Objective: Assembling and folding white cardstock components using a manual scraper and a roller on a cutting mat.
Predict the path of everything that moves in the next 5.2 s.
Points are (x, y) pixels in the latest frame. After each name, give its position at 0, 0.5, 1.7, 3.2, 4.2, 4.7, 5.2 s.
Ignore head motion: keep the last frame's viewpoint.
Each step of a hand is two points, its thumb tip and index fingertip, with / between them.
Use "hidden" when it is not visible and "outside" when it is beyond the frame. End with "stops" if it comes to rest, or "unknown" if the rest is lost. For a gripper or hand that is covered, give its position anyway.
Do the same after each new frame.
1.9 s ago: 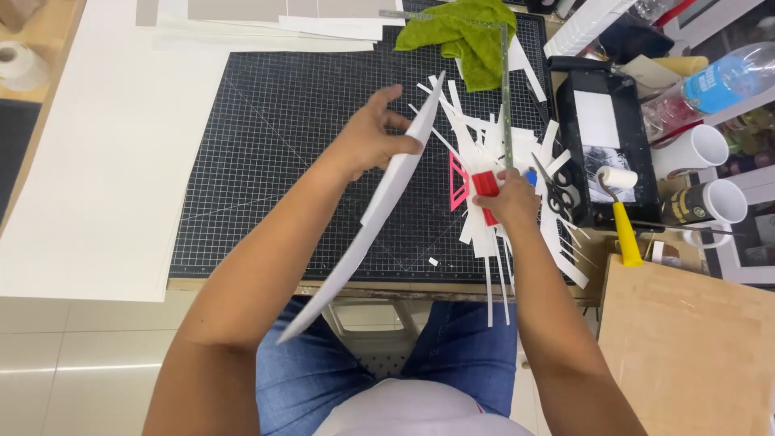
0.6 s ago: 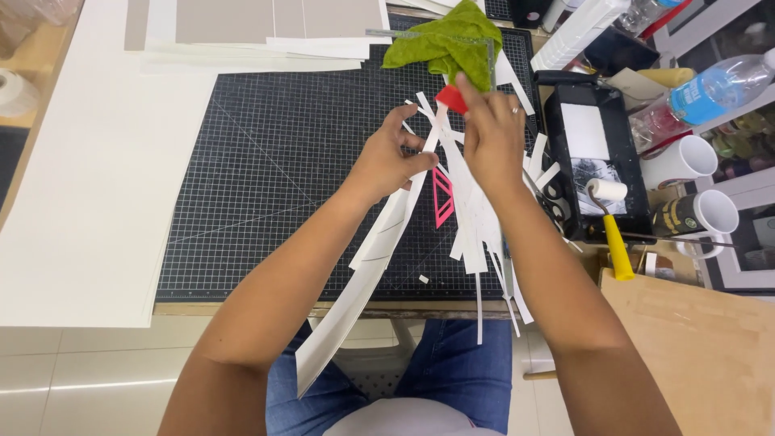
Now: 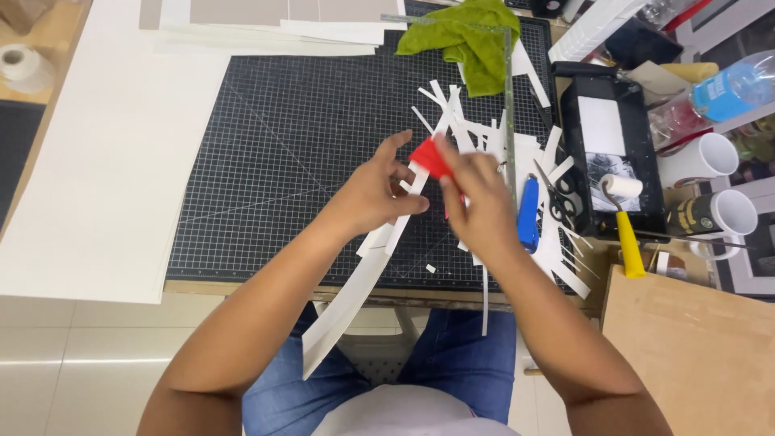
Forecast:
white cardstock panel: (383, 240) (384, 240) (382, 255) (310, 202) (293, 212) (291, 221) (285, 229)
red plastic scraper: (431, 159) (413, 226) (507, 215) stops
left hand: (427, 206)/(408, 140) (426, 205)/(410, 148) (331, 305)/(349, 204) (411, 281)/(433, 254) (404, 216)/(408, 208) (419, 213)/(406, 219) (419, 222)/(408, 229)
right hand: (445, 177)/(439, 140) (430, 242)/(417, 215) (472, 183)/(474, 141) (440, 202)/(448, 185) (428, 213)/(434, 198) (438, 218)/(453, 183) (437, 223)/(429, 218)

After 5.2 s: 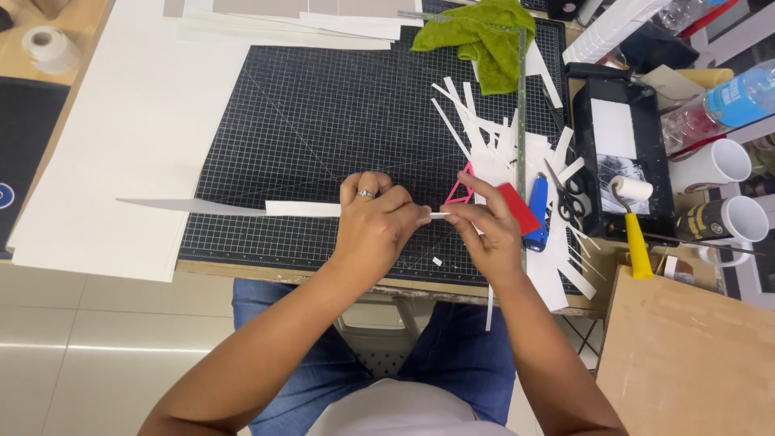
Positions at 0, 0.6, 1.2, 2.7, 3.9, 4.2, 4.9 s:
white cardstock panel: (303, 210) (305, 207) (288, 200) (302, 208) (312, 197) stops
left hand: (433, 209)/(422, 215) (433, 210)/(421, 206) (394, 197)/(385, 193) (311, 192)/(296, 196) (289, 178)/(283, 181) (290, 185)/(280, 189) (298, 184)/(286, 190)
right hand: (450, 213)/(443, 207) (442, 208)/(440, 202) (397, 196)/(394, 191) (323, 193)/(315, 189) (450, 176)/(435, 165) (463, 176)/(452, 169) (459, 175)/(454, 168)

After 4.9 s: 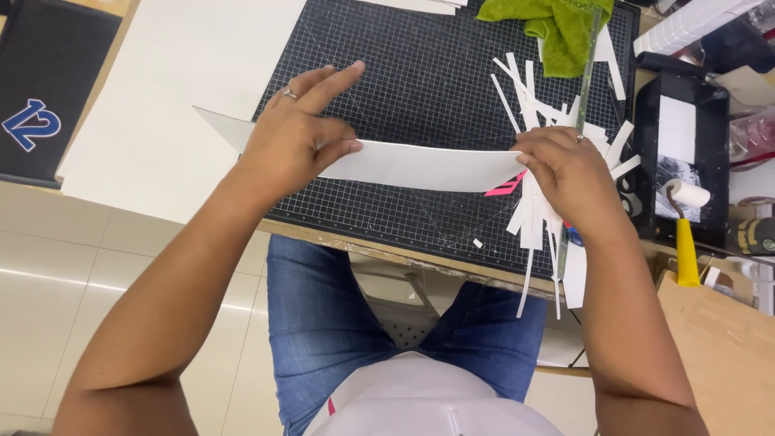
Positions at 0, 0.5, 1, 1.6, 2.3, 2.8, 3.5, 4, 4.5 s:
white cardstock panel: (373, 162) (353, 121) (371, 157) (375, 159) (379, 169) stops
red plastic scraper: (566, 198) (566, 198) (566, 198) (566, 198) (565, 191) (456, 139) (412, 47) (413, 93) (417, 116)
pink corner template: (507, 185) (507, 185) (512, 172) (564, 159) (608, 157) stops
left hand: (359, 145)/(345, 150) (277, 172)/(297, 150) (406, 228)/(423, 179) (402, 155)/(396, 123) (413, 167)/(436, 157) (396, 129)/(397, 100) (393, 120)/(391, 98) (394, 123)/(392, 101) (386, 124)/(391, 101)
right hand: (523, 157)/(516, 149) (520, 90)/(522, 59) (500, 175)/(526, 179) (563, 177)/(573, 171) (564, 202)/(577, 197) (461, 150)/(461, 138) (436, 63)/(423, 48) (431, 109)/(427, 98) (435, 128)/(430, 120)

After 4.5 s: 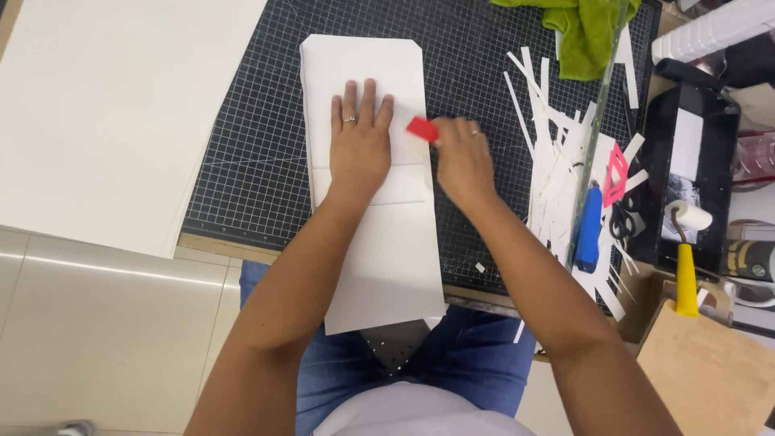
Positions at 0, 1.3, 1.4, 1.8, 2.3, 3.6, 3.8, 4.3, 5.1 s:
red plastic scraper: (424, 130) (419, 184) (431, 175) (421, 191) (417, 201) (420, 204) (428, 196) (427, 201) (417, 130)
right hand: (439, 138)/(432, 128) (439, 192)/(423, 172) (453, 187)/(438, 168) (441, 196)/(427, 178) (437, 206)/(423, 188) (458, 206)/(427, 197) (444, 203)/(423, 191) (454, 201)/(432, 191) (436, 138)/(423, 121)

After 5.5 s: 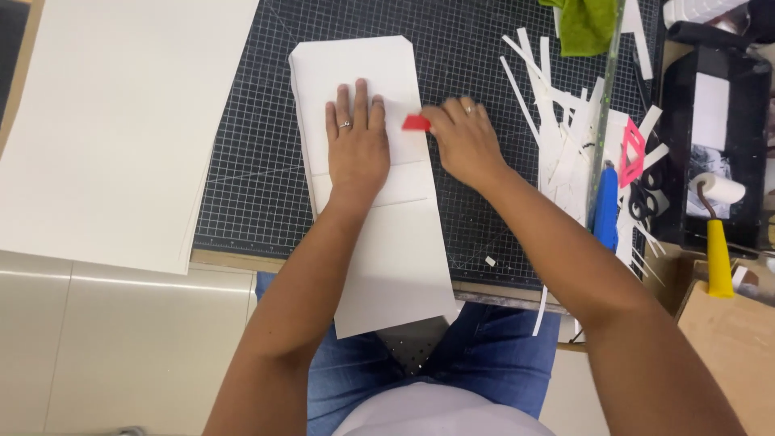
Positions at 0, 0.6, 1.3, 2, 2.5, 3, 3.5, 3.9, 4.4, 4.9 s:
red plastic scraper: (418, 122) (420, 144) (412, 102) (412, 90) (425, 82) (424, 82) (426, 118) (417, 72) (418, 77) (428, 154)
right hand: (438, 127)/(423, 115) (435, 147)/(425, 139) (436, 114)/(404, 102) (427, 97)/(418, 86) (426, 90)/(423, 69) (425, 91)/(429, 79) (428, 126)/(430, 113) (418, 81)/(422, 69) (416, 84)/(423, 74) (433, 157)/(434, 147)

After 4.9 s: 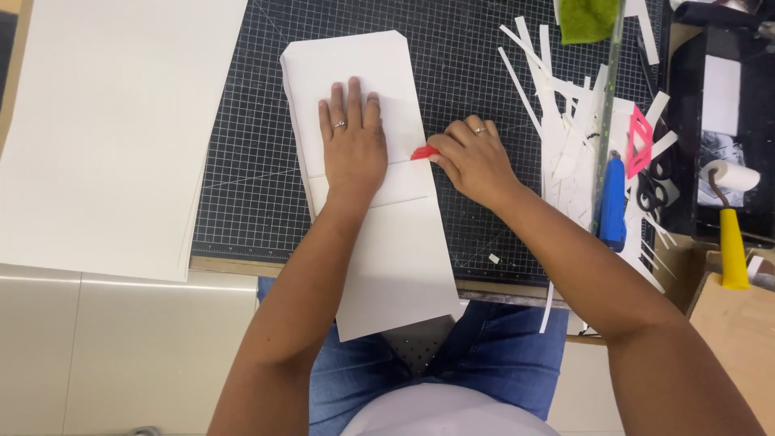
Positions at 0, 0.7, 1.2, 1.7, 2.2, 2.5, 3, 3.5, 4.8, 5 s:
white cardstock panel: (368, 184) (368, 184) (368, 184) (368, 184) (368, 184) (368, 184) (368, 184) (368, 184) (449, 180) (483, 175)
red plastic scraper: (426, 153) (428, 158) (430, 189) (434, 198) (427, 184) (404, 59) (500, 83) (573, 195) stops
left hand: (376, 124)/(372, 97) (378, 125)/(372, 94) (376, 123)/(371, 94) (376, 123)/(372, 95) (377, 119)/(370, 92) (375, 125)/(370, 98) (372, 117)/(370, 94) (322, 162)/(274, 142) (490, 163)/(503, 161) (512, 188)/(522, 179)
right hand: (432, 155)/(433, 145) (435, 161)/(436, 150) (441, 190)/(438, 181) (443, 199)/(443, 190) (438, 184)/(435, 178) (411, 67)/(413, 52) (500, 97)/(516, 68) (444, 227)/(462, 187) (596, 315)/(694, 278) (532, 317)/(559, 270)

